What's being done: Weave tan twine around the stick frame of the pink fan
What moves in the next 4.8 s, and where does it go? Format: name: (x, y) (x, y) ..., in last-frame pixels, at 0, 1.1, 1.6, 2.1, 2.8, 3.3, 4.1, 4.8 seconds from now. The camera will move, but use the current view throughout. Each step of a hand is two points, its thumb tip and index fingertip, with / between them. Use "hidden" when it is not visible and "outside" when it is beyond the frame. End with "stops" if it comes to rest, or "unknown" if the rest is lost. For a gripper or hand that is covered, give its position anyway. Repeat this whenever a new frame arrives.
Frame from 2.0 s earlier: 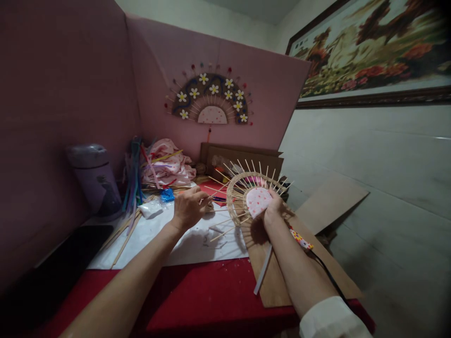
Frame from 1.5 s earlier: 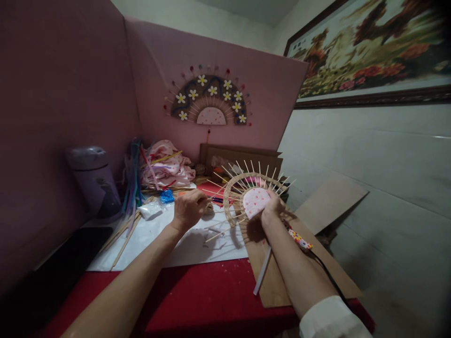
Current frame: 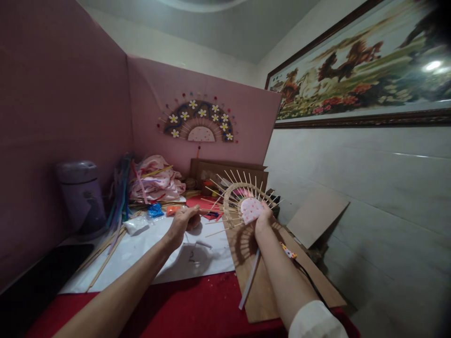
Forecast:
pink fan with stick frame: (249, 205) (234, 195) (234, 194) (241, 191) (239, 196) (244, 198) (245, 198) (249, 199)
strand of tan twine: (202, 210) (201, 210) (200, 208) (199, 208) (189, 215) (184, 214) hidden (198, 214)
left hand: (199, 206)/(207, 216) (205, 210)/(205, 214) (202, 209)/(201, 217) (201, 206)/(200, 216) (191, 218)/(191, 220) (184, 214)/(184, 220) unknown
right hand: (262, 198)/(256, 198) (251, 195)/(243, 195) (228, 200)/(231, 198) (234, 195)/(235, 196) (234, 200)/(236, 201) (238, 202)/(241, 202) (237, 202)/(240, 202) (242, 202)/(245, 202)

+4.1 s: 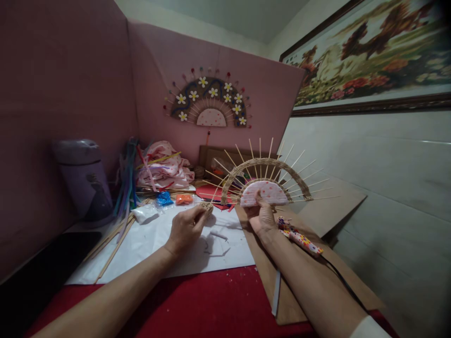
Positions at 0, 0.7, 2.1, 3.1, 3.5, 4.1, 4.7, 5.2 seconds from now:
pink fan with stick frame: (263, 186) (268, 187) (260, 187) (258, 188) (257, 188) (259, 189) (256, 192) (256, 192)
strand of tan twine: hidden (211, 202) hidden (219, 217) (220, 218) (221, 213) (201, 199) (200, 199)

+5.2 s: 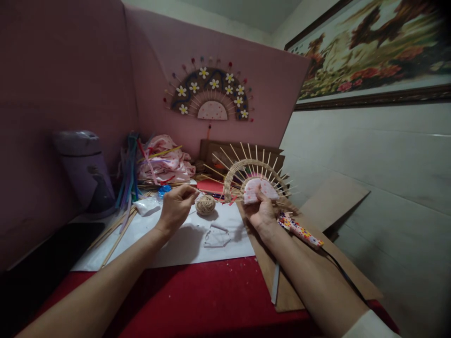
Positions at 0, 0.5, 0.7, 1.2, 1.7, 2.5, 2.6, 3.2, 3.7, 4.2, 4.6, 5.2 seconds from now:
pink fan with stick frame: (256, 185) (246, 185) (246, 185) (248, 184) (251, 183) (252, 186) (252, 186) (251, 188) (250, 189) (243, 189) stops
strand of tan twine: (201, 192) (211, 202) (212, 202) (218, 215) (216, 206) (204, 193) (203, 193) (202, 192) (198, 188) (203, 194) (204, 195) (200, 191)
left hand: (199, 193)/(198, 196) (213, 204)/(209, 206) (216, 208)/(211, 208) (216, 219)/(220, 221) (215, 206)/(214, 216) (201, 193)/(198, 197) (200, 193)/(197, 196) (199, 191)/(191, 193) (195, 186)/(192, 188) (203, 196)/(201, 199) (202, 197)/(202, 199) (196, 192)/(197, 194)
right hand: (254, 186)/(257, 186) (245, 187)/(247, 187) (245, 187)/(247, 188) (248, 185)/(249, 186) (251, 186)/(252, 184) (248, 186)/(251, 186) (248, 186)/(250, 187) (247, 188)/(250, 188) (244, 190)/(248, 189) (242, 191)/(245, 188) stops

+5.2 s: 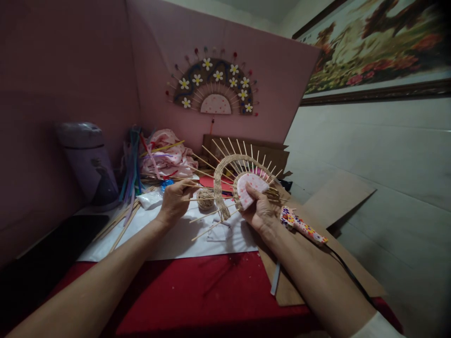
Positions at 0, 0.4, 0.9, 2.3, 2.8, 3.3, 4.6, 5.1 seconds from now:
strand of tan twine: (202, 186) (196, 182) (198, 184) (196, 182) (203, 190) (201, 187) (209, 198) (210, 198)
left hand: (198, 186)/(199, 189) (191, 178)/(187, 182) (191, 177)/(185, 181) (194, 181)/(186, 186) (205, 190)/(196, 194) (203, 186)/(198, 189) (207, 199)/(201, 203) (209, 200)/(201, 207)

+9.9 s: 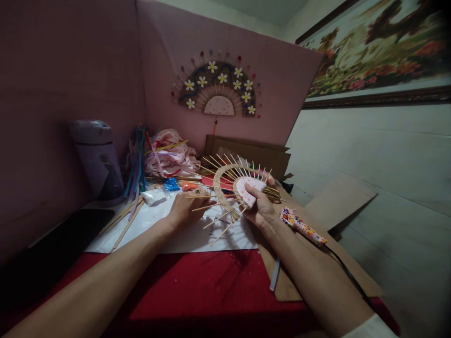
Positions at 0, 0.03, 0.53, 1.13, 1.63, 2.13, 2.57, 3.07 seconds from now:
strand of tan twine: (211, 198) (211, 198) (212, 190) (209, 189) (201, 180) (197, 178) (195, 176) (193, 176)
left hand: (212, 200)/(206, 205) (212, 200)/(206, 205) (208, 198)/(209, 197) (206, 191)/(208, 190) (196, 178)/(195, 183) (190, 174)/(184, 181) (185, 172)/(180, 178) (187, 172)/(184, 177)

